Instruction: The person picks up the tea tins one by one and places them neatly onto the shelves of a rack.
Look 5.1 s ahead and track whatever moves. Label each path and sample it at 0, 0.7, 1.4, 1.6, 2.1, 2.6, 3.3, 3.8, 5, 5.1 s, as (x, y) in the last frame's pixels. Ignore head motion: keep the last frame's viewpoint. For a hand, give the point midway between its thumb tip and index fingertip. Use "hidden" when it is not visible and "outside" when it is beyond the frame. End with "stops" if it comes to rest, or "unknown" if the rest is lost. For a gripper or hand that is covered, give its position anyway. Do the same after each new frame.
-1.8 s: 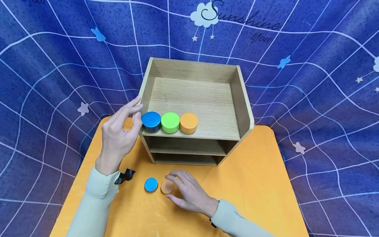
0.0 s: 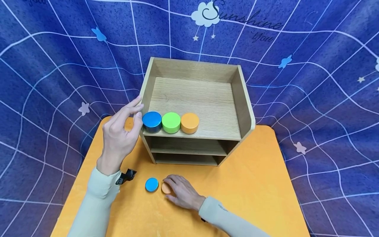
round orange tea tin: (168, 188) (168, 188) (168, 187) (169, 188) (174, 185) (178, 182) (180, 180) (184, 177) (200, 161) (201, 157)
right hand: (160, 187) (162, 187) (162, 187) (163, 187) (167, 185) (171, 181) (173, 180) (177, 177) (192, 161) (194, 157)

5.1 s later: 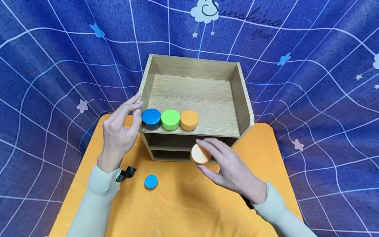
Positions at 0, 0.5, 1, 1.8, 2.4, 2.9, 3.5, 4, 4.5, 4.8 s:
round orange tea tin: (201, 153) (209, 133) (211, 123) (207, 121) stops
right hand: (193, 153) (202, 135) (203, 122) (200, 120) (199, 120) (188, 137) (165, 164) (155, 179) (146, 183) (144, 184)

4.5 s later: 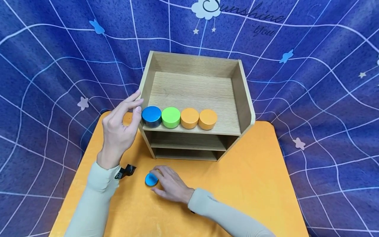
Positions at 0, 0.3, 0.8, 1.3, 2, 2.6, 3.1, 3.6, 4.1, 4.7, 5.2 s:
round blue tea tin: (152, 180) (151, 180) (151, 180) (155, 178) (166, 176) (183, 171) (199, 164) (221, 149) (228, 131) (227, 123) (225, 122)
right hand: (147, 180) (144, 182) (145, 179) (148, 178) (160, 176) (176, 171) (192, 163) (215, 148) (223, 129) (221, 123) (219, 119)

